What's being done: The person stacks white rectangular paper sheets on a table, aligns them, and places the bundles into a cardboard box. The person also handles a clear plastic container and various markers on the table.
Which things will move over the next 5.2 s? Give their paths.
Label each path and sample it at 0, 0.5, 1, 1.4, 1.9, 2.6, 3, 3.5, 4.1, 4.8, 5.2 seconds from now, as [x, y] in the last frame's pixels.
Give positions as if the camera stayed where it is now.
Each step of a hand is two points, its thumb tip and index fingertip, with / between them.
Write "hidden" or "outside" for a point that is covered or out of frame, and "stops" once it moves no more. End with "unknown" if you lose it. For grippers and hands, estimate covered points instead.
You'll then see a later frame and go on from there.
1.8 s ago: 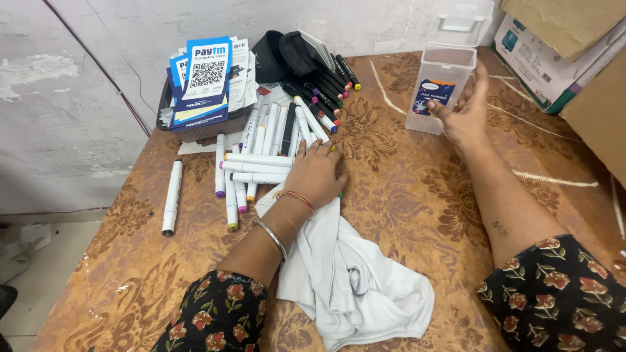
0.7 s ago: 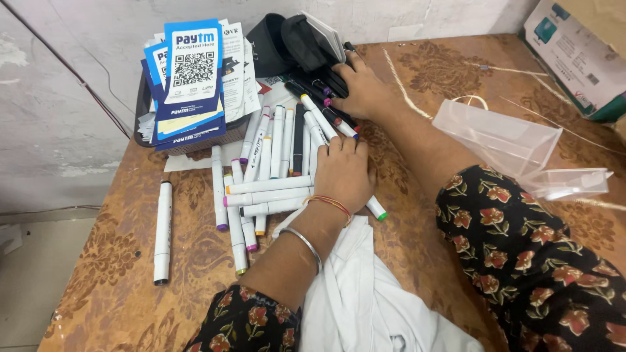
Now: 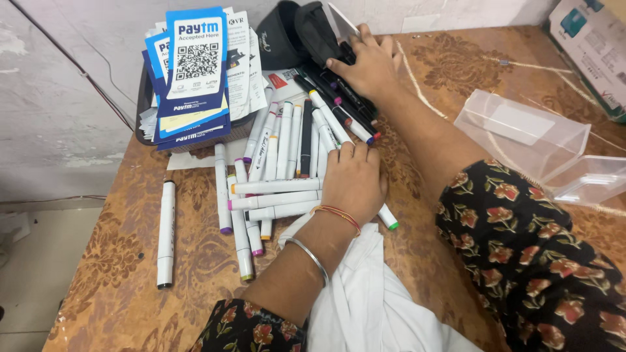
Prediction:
bundle of folded white QR sheets: [342, 23] [461, 0] [540, 79] [519, 207] [459, 215] [458, 212] [460, 214] [506, 227] outside outside outside
bundle of folded white QR sheets: hidden hidden [566, 143] [469, 329] [480, 324] [492, 317] [511, 326] outside stops
black fabric pouch: [298, 36] [347, 68] [349, 83] stops
left hand: [382, 173]/[373, 162] [379, 174]/[371, 148] [373, 167]/[364, 143] [374, 139]/[377, 134] [401, 169]/[398, 142] [411, 177]/[402, 155] [424, 186]/[409, 146] [440, 173]/[448, 128] outside outside outside
right hand: [330, 69]/[350, 39] [426, 44]/outside outside outside [448, 201]/[482, 166] [423, 256]/[439, 186] [425, 255]/[442, 183] [448, 260]/[488, 162] outside outside outside

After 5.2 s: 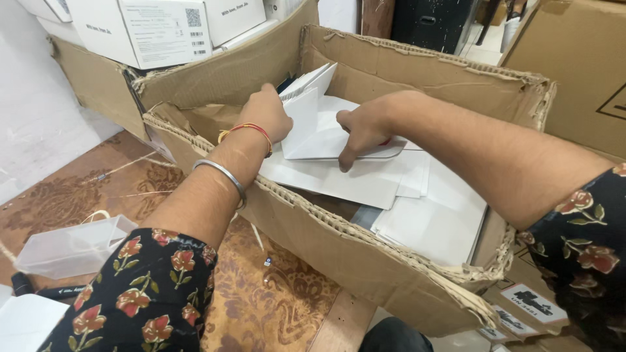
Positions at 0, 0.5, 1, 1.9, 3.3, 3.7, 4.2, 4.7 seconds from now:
bundle of folded white QR sheets: [328, 129] [331, 140] [350, 167] stops
bundle of folded white QR sheets: [27, 323] [27, 323] [27, 323] outside outside outside outside outside
left hand: [289, 120]/[273, 101] [290, 135]/[285, 107] [265, 113]/[248, 99] outside outside outside outside outside
right hand: [348, 172]/[354, 131] [345, 192]/[347, 145] [336, 176]/[320, 139] outside/[9, 341] outside outside outside outside

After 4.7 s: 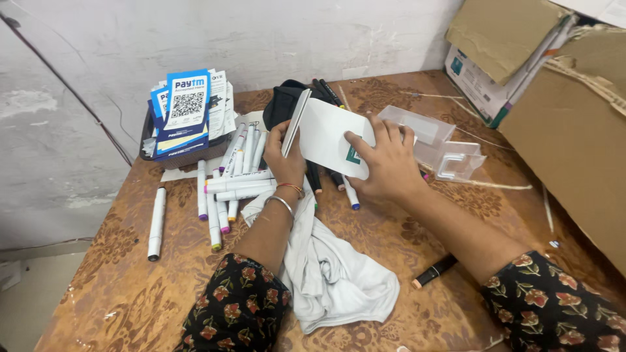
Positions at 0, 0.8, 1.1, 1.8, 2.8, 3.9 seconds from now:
clear plastic marker container: [419, 135] [419, 135] [419, 135] [419, 135] [419, 135] [409, 111]
bundle of folded white QR sheets: [335, 137] outside outside outside hidden hidden
left hand: [297, 128]/[293, 124] outside outside [551, 103]/[543, 92] [322, 175]/[311, 151] [356, 207]/[339, 151]
right hand: [354, 181]/[349, 135] outside outside outside [335, 164]/[342, 149] [414, 129]/[417, 93]

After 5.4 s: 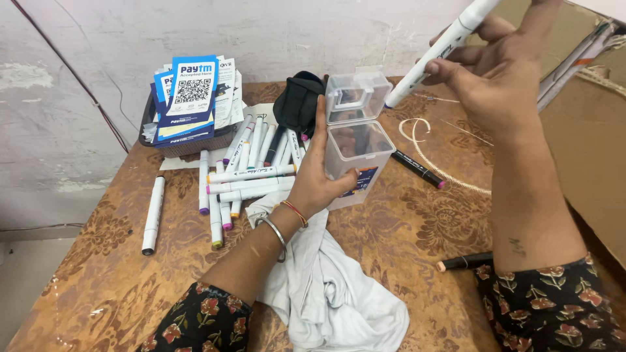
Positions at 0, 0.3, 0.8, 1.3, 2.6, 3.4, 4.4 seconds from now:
clear plastic marker container: [356, 164] [373, 169] [387, 167] [389, 162] [391, 158] [395, 155] [395, 155]
white marker with blue ends: [437, 54] [394, 88] [369, 150] [375, 134] [377, 133] [386, 139] [386, 139]
white marker with pink cap: [245, 185] [245, 185] [245, 185] [245, 185] hidden [423, 61] [393, 132]
pair of white markers with yellow and black caps: [253, 182] [253, 182] [253, 182] [253, 182] [223, 171] [379, 66] [384, 107]
left hand: [352, 173]/[319, 97] [368, 165]/[334, 101] [381, 173]/[354, 105] [379, 176]/[360, 118] [290, 170]/[281, 151] [400, 58]/outside [390, 105]/[396, 77]
right hand: [438, 61]/outside [401, 93]/[434, 35] [374, 144]/[374, 122] [378, 135]/[372, 107] [387, 120]/[390, 97] [408, 86]/[410, 63] [400, 124]/[403, 103]

